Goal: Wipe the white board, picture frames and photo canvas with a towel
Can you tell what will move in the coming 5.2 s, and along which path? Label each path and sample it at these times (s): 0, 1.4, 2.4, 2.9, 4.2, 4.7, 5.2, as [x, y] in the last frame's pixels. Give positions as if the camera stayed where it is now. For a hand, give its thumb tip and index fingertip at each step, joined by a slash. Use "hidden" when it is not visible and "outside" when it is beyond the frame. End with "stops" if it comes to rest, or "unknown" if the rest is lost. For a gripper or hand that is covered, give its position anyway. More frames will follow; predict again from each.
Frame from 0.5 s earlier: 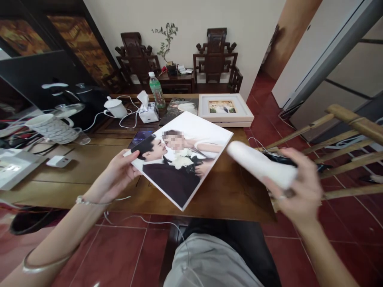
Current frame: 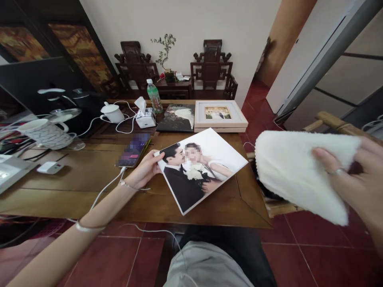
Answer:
white wedding photo canvas: [199, 166] [206, 155] stops
folded white towel: hidden [251, 148] [227, 162] [223, 138] [228, 158] [224, 149] [229, 163]
left hand: [168, 155]/[161, 156] [186, 150]/[178, 142] [188, 157]/[189, 146] stops

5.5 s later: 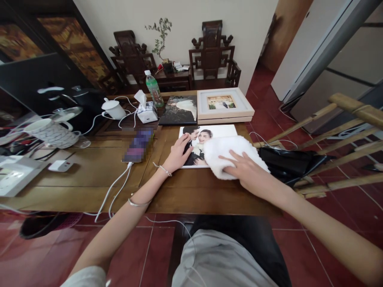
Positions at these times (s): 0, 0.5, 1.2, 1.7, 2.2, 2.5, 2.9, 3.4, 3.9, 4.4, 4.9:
folded white towel: [235, 157] [224, 139] [214, 132] [226, 160] [217, 137] [203, 155] [229, 140] [202, 129] [240, 148] [228, 134] [234, 153]
left hand: [192, 147]/[193, 137] [191, 147]/[191, 136] [191, 146]/[192, 135] [189, 145]/[191, 135] [187, 140]/[189, 132] [180, 139]/[185, 128] [194, 148]/[196, 138] [194, 148]/[195, 140] [193, 148]/[195, 138] stops
right hand: [245, 171]/[220, 170] [228, 152]/[212, 154] [217, 143]/[198, 141] [232, 175]/[213, 176] [208, 148]/[199, 145] [195, 169]/[190, 171] [230, 151]/[213, 147] [197, 137]/[188, 134] [248, 165]/[228, 163] [236, 146]/[218, 143] [244, 170]/[224, 170]

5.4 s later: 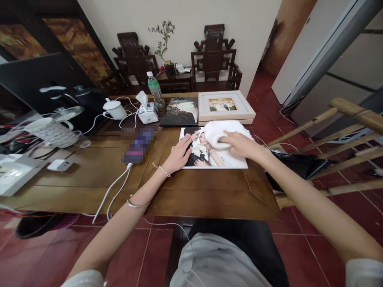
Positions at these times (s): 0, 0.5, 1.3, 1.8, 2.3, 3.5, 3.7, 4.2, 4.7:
folded white towel: [227, 134] [232, 149] [218, 132] [235, 162] [217, 141] [230, 159] [234, 143] [208, 164] [206, 131]
left hand: [191, 148]/[195, 138] [191, 148]/[194, 138] [191, 148]/[194, 137] [191, 149]/[194, 138] [188, 147]/[194, 138] [188, 148]/[194, 138] [189, 148]/[194, 138] [185, 141]/[189, 132] [193, 149]/[197, 141]
right hand: [234, 145]/[217, 142] [241, 164]/[221, 161] [213, 144]/[203, 141] [246, 181]/[222, 178] [216, 157]/[200, 155] [237, 177]/[217, 176] [232, 158]/[217, 154] [212, 179]/[195, 184] [204, 140]/[192, 136]

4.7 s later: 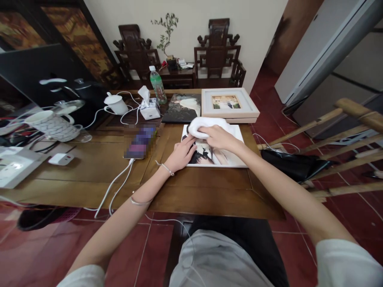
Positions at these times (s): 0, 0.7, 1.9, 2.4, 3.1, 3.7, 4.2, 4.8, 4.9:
folded white towel: [210, 128] [234, 129] [232, 136] [234, 150] [231, 138] [221, 134] [223, 145] [218, 134] [217, 129]
right hand: [208, 138]/[196, 134] [243, 141]/[227, 136] [244, 149]/[227, 148] [249, 164]/[229, 164] [242, 151]/[224, 149] [223, 145]/[210, 145] [226, 160]/[209, 156] [218, 144]/[204, 142] [215, 139]/[202, 136]

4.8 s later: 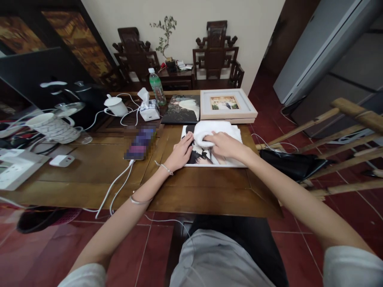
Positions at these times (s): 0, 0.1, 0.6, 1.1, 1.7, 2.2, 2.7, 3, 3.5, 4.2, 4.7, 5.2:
folded white towel: [216, 134] [215, 129] [224, 162] [220, 136] [239, 152] [198, 128] [227, 127] [240, 157] [229, 131] [238, 160] [220, 131] [221, 136]
left hand: [192, 147]/[196, 135] [192, 146]/[196, 136] [192, 146]/[196, 135] [190, 140]/[194, 131] [196, 147]/[198, 137] [196, 148]/[200, 146] [196, 148]/[201, 141] [196, 147]/[198, 138] stops
right hand: [217, 144]/[202, 142] [213, 139]/[201, 137] [231, 180]/[211, 179] [216, 148]/[203, 143] [245, 170]/[227, 167] [196, 138]/[184, 136] [234, 138]/[219, 135] [250, 177]/[230, 176] [238, 143]/[221, 141] [250, 177]/[228, 177] [223, 142]/[209, 141] [225, 148]/[209, 147]

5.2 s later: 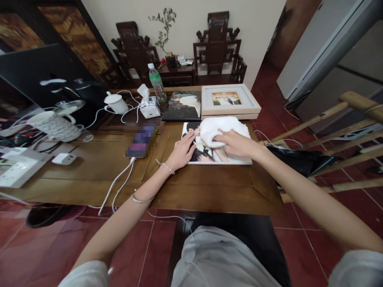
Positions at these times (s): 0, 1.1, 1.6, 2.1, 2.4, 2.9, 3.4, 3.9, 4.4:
folded white towel: [223, 132] [217, 130] [221, 151] [203, 141] [220, 155] [205, 124] [224, 122] [246, 163] [231, 125]
left hand: [195, 145]/[198, 134] [192, 144]/[198, 133] [192, 144]/[198, 133] [177, 133]/[188, 123] [196, 142]/[199, 134] [197, 143]/[201, 140] stops
right hand: [227, 145]/[211, 144] [217, 141]/[201, 138] [228, 167]/[206, 164] [203, 157]/[186, 156] [229, 169]/[207, 168] [205, 132]/[193, 132] [228, 131]/[214, 130] [259, 182]/[237, 182] [241, 134]/[224, 132]

